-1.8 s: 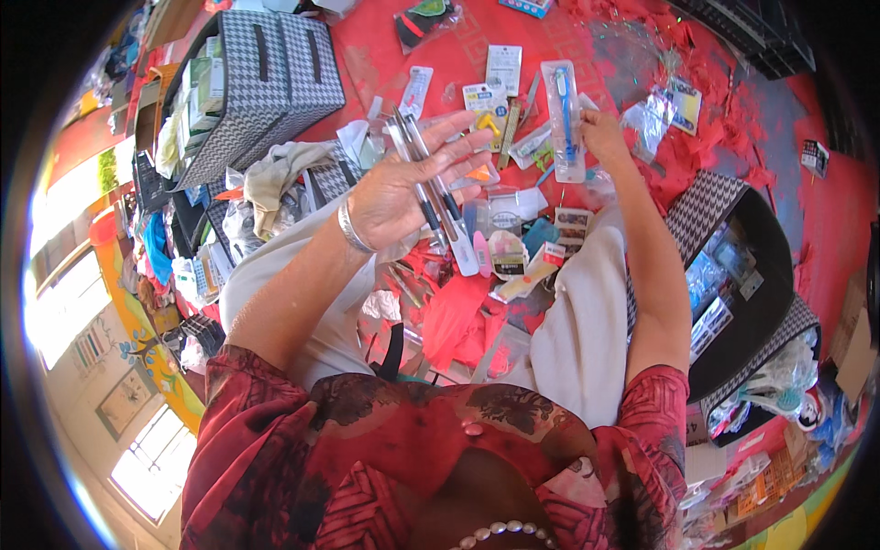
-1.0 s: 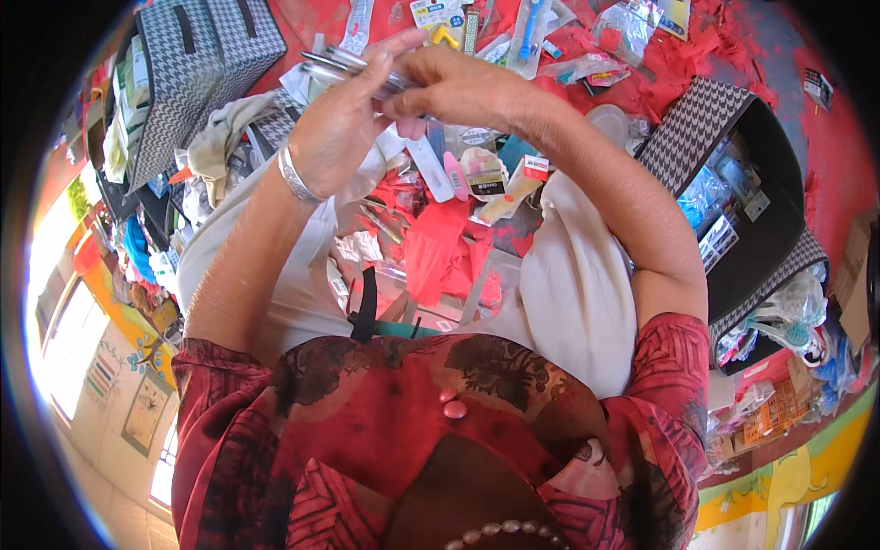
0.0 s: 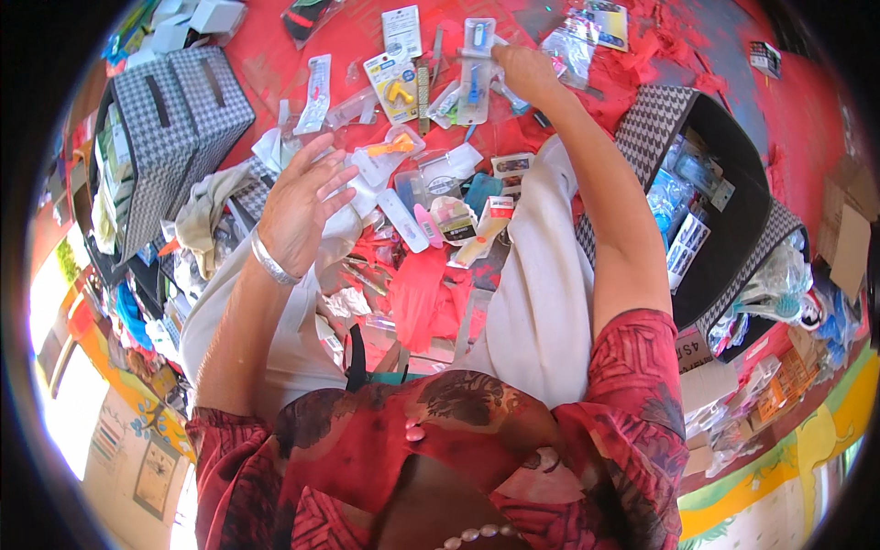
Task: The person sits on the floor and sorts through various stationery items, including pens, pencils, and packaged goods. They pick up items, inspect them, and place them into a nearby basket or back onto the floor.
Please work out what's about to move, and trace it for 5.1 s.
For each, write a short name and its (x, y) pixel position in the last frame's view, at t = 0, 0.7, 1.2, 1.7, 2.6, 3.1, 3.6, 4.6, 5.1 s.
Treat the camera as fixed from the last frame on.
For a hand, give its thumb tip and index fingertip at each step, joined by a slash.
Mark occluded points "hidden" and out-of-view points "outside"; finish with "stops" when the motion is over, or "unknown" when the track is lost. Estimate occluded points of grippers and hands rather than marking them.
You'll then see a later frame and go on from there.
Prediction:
bunch of pens: (492, 55) hidden hidden (543, 77) (515, 110) (517, 119) (520, 129) stops
packaged blue toothbrush: (476, 73) (476, 73) (476, 73) (476, 73) (476, 73) (460, 48) (467, 38) (304, 148) (272, 151)
packaged gray toothbrush: (454, 98) (454, 98) (454, 98) (454, 98) (454, 98) (454, 98) (454, 98) (454, 98) (506, 28)
left hand: (332, 158)/(335, 139) (335, 172)/(342, 148) (340, 175)/(349, 153) (348, 176)/(363, 158) (357, 185)/(369, 165) (357, 185)/(366, 165) (313, 156)/(320, 138) (318, 155)/(328, 129) (294, 160)/(309, 134)
right hand: (502, 65)/(498, 61) (451, 137)/(458, 132) (498, 103)/(501, 97) (516, 82)/(514, 77) (509, 123)/(518, 130) (474, 87)/(497, 82) (462, 64)/(461, 67) (504, 43)/(503, 39) (549, 61)/(552, 66)

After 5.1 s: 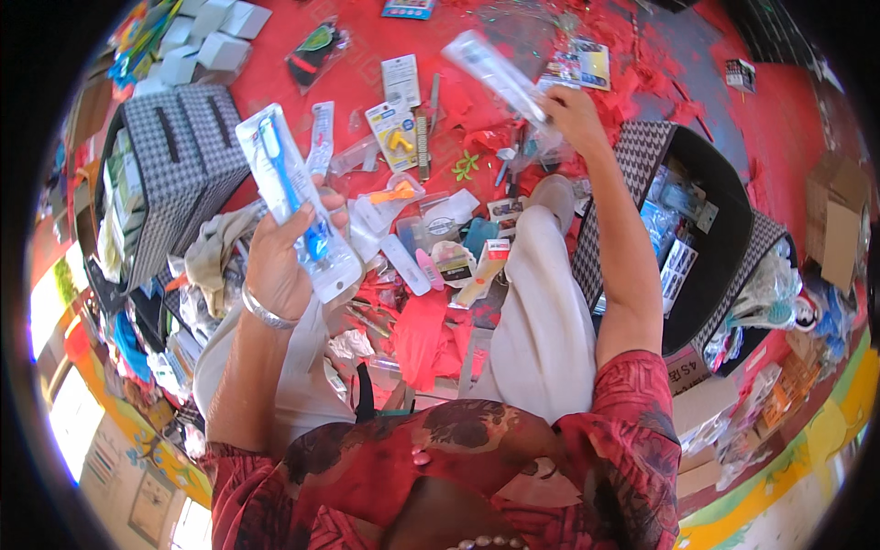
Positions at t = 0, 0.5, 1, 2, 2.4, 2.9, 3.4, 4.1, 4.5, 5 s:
packaged blue toothbrush: (298, 202) (245, 233) (109, 257) (228, 378) (359, 450) (395, 403) (283, 355) (216, 228) (222, 216) (208, 250)
packaged gray toothbrush: (498, 77) (498, 111) (498, 148) stops
beige cloth: (214, 256) (214, 256) (225, 270) (542, 419) (623, 238) (319, 178) (398, 237) (381, 325) (352, 362) (362, 357)
left hand: (312, 209)/(323, 184) (318, 195)/(350, 197) (123, 228)/(133, 218) (389, 308)/(418, 247) (371, 418)/(410, 318) (323, 272)/(371, 245) (241, 249)/(300, 216) (148, 186)/(165, 135) (181, 177)/(207, 123) (136, 201)/(149, 135)
right hand: (537, 107)/(540, 111) (439, 141)/(440, 120) (221, 258)/(203, 240) (311, 325)/(298, 270) (800, 135)/(781, 97) (286, 163)/(330, 91) unknown

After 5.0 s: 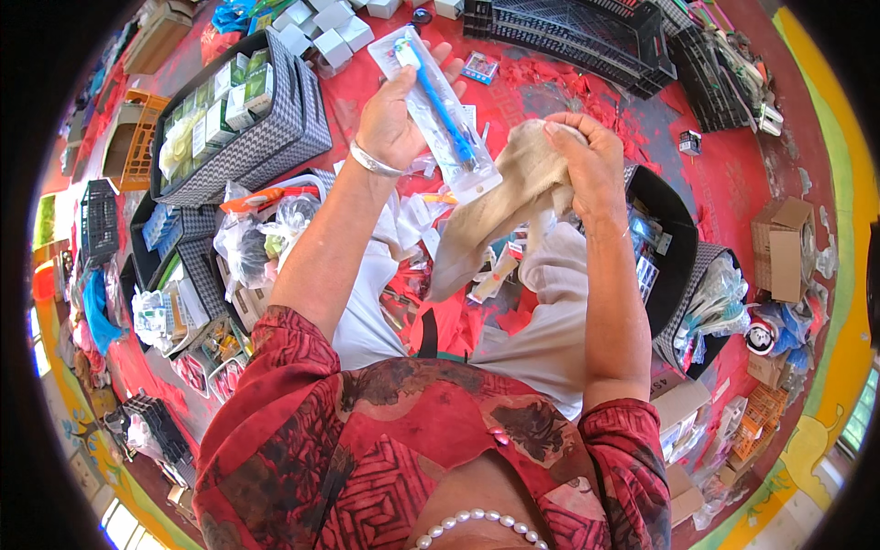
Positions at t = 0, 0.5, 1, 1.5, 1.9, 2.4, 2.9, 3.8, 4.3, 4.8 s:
packaged blue toothbrush: (435, 114) (510, 82) (483, 150) (438, 105) (449, 108) (431, 102) (476, 71) (416, 105) (488, 134) (548, 177)
beige cloth: (509, 192) (484, 133) (578, 145) (495, 214) (500, 246) (470, 204) (460, 131) (475, 151) (546, 192) (498, 148)
left hand: (409, 64)/(429, 46) (458, 96)/(510, 114) (500, 123)/(516, 101) (426, 68)/(451, 53) (432, 66)/(465, 54) (433, 67)/(455, 54) (450, 90)/(499, 94) (406, 67)/(437, 50) (511, 164)/(513, 145) (561, 218)/(554, 190)
right hand: (552, 128)/(546, 124) (486, 119)/(496, 99) (632, 96)/(622, 88) (512, 160)/(512, 150) (465, 174)/(465, 181) (456, 180)/(480, 171) (467, 133)/(486, 88) (471, 188)/(465, 168) (553, 117)/(560, 116) (553, 94)/(564, 97)

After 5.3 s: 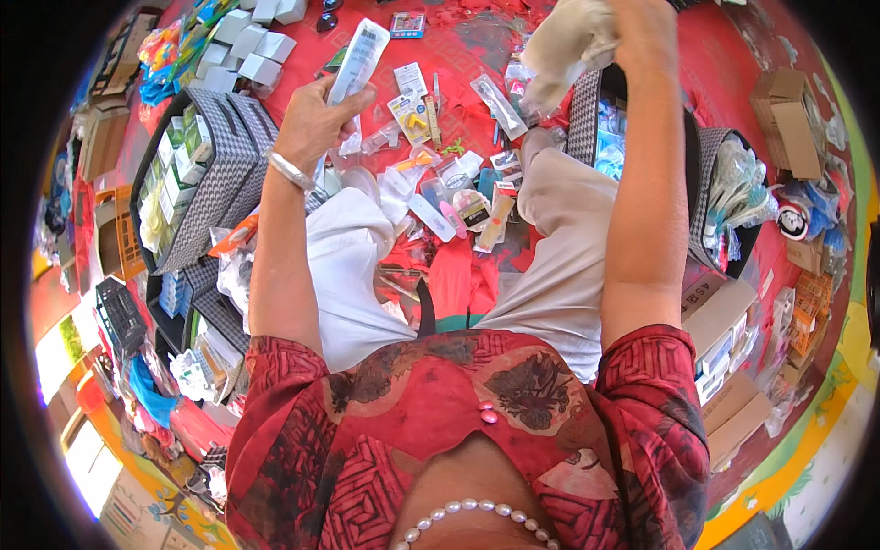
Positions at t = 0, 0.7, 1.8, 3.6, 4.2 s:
packaged blue toothbrush: (351, 80) (424, 158) (319, 93) (435, 53) (331, 39)
beige cloth: (564, 48) (436, 19) (441, 189) (419, 151) (393, 99)
left hand: (362, 89)/(354, 86) (446, 144)/(462, 81) (264, 66)/(296, 35) (427, 49)/(444, 45) (344, 35)/(370, 39)
right hand: outside (435, 23)/(446, 2) (389, 119)/(399, 83) outside/(434, 14) (411, 61)/(427, 42)

